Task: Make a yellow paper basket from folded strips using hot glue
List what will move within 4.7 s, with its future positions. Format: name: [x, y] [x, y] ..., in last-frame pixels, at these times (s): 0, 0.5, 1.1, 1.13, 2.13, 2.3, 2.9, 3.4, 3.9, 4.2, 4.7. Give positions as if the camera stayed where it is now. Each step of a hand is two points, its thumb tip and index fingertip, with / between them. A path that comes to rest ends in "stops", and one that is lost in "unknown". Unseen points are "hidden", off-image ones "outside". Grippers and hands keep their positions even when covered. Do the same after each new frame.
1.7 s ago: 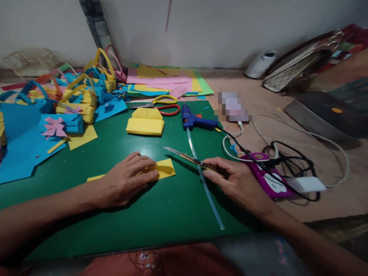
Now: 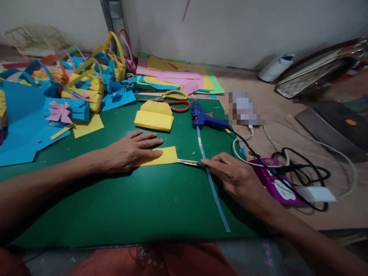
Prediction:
metal utility knife: [197, 163] [197, 167] [197, 159] [197, 159] [191, 163] [189, 162] [181, 166] [182, 159] [181, 159] [181, 162] [175, 163]
yellow paper strip: [160, 157] [160, 157] [160, 156] [160, 156] [145, 164] [144, 164] [145, 164] [148, 160] stops
left hand: [143, 158]/[162, 154] [142, 159]/[162, 154] [146, 159]/[166, 150] [147, 160]/[166, 151] [151, 159]/[166, 152] [151, 159]/[166, 152] [151, 158]/[165, 151] [153, 153]/[164, 144] [135, 159]/[149, 155] stops
right hand: [213, 166]/[197, 163] [218, 171]/[199, 166] [210, 160]/[196, 156] [210, 160]/[196, 156] [211, 164]/[193, 162] [210, 165]/[191, 161] [205, 168]/[183, 163] [207, 162]/[185, 157] [204, 161]/[183, 157] [205, 163]/[184, 158] [197, 162]/[177, 161]

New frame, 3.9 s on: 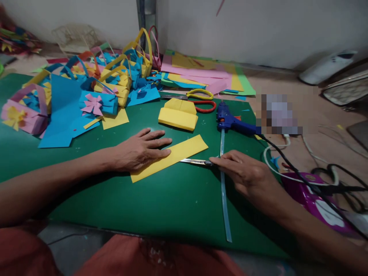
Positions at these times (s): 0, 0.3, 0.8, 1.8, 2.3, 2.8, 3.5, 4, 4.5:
metal utility knife: [204, 163] [203, 165] [198, 166] [177, 171] [171, 178] [180, 174] [193, 171] stops
right hand: [231, 168]/[207, 161] [232, 170]/[207, 162] [223, 168]/[200, 164] [201, 172]/[182, 172] [201, 175]/[179, 177] [205, 174]/[188, 171] [216, 175]/[201, 168] stops

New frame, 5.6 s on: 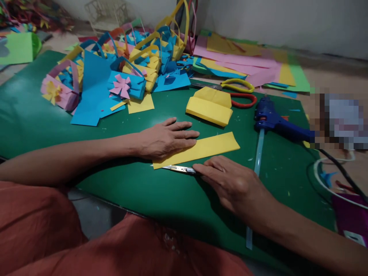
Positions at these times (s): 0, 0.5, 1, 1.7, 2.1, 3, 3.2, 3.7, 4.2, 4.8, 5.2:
metal utility knife: [187, 170] [189, 185] [262, 108] [239, 117] stops
yellow paper strip: hidden [197, 150] [198, 152] [218, 146] [225, 147] [212, 172] [209, 171] [210, 171] stops
right hand: [208, 174]/[196, 175] [222, 187]/[201, 188] [279, 119]/[271, 100] [248, 147]/[247, 151] [271, 158]/[266, 163] [242, 184]/[230, 187] [236, 185]/[230, 193] [226, 185]/[228, 184] [233, 185]/[224, 183] [227, 180]/[227, 186] [234, 179]/[235, 188]

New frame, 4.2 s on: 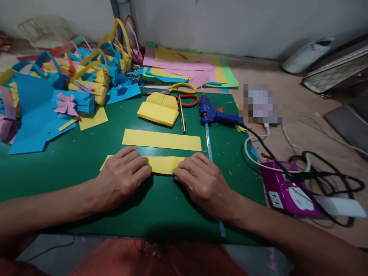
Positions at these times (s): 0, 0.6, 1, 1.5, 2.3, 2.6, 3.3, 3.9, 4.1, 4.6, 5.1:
yellow paper strip: [161, 165] [163, 165] [166, 166] [166, 165] stops
left hand: [148, 168]/[148, 172] [147, 167]/[147, 172] [147, 169]/[146, 173] [146, 164]/[146, 172] [145, 158]/[139, 167] [147, 158]/[139, 165] [143, 157]/[138, 166] [142, 160]/[139, 167] [144, 160]/[139, 167] stops
right hand: [179, 175]/[175, 176] [176, 172]/[180, 177] [183, 170]/[186, 177] [190, 167]/[191, 175] [193, 161]/[194, 170] [192, 160]/[195, 170] [191, 160]/[194, 168] [191, 161]/[191, 168] [191, 159]/[192, 169] stops

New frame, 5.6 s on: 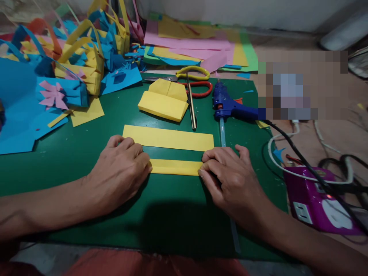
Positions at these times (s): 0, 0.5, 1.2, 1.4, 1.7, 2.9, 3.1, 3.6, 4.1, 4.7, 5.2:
left hand: [146, 162]/[139, 169] [146, 162]/[138, 169] [146, 160]/[138, 168] [144, 161]/[137, 168] [143, 161]/[135, 168] [147, 172]/[173, 167] [144, 172]/[166, 168] [126, 172]/[142, 167] [153, 171]/[147, 170] [154, 172]/[152, 171] [165, 182]/[164, 177]
right hand: [203, 165]/[204, 175] [202, 164]/[204, 174] [202, 164]/[203, 173] [202, 164]/[203, 173] [202, 164]/[203, 173] [191, 176]/[175, 165] [196, 178]/[181, 166] [211, 183]/[201, 173] [201, 175]/[202, 176] [200, 172]/[201, 173] [179, 180]/[177, 177]

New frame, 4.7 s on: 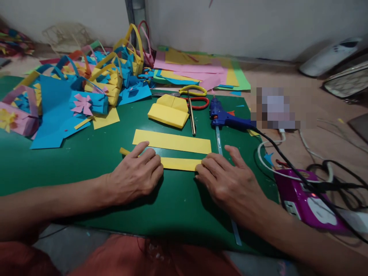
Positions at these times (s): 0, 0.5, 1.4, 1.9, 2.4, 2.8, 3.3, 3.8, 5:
yellow paper strip: [178, 164] [178, 165] [157, 168] [158, 168] [157, 168] [157, 167] [157, 168] [164, 168] [167, 168]
left hand: [161, 168]/[158, 168] [170, 176]/[169, 174] [140, 171]/[136, 176] [135, 168]/[131, 173] [132, 168]/[131, 173] [132, 167]/[129, 173] [132, 168]/[128, 173] [133, 171]/[158, 167] [114, 172]/[127, 168]
right hand: [199, 169]/[200, 172] [182, 176]/[180, 175] [170, 170]/[171, 173] [170, 166]/[173, 170] [170, 165]/[173, 170] [170, 165]/[174, 170] [171, 164]/[174, 169] [172, 166]/[171, 161] [196, 174]/[189, 170]

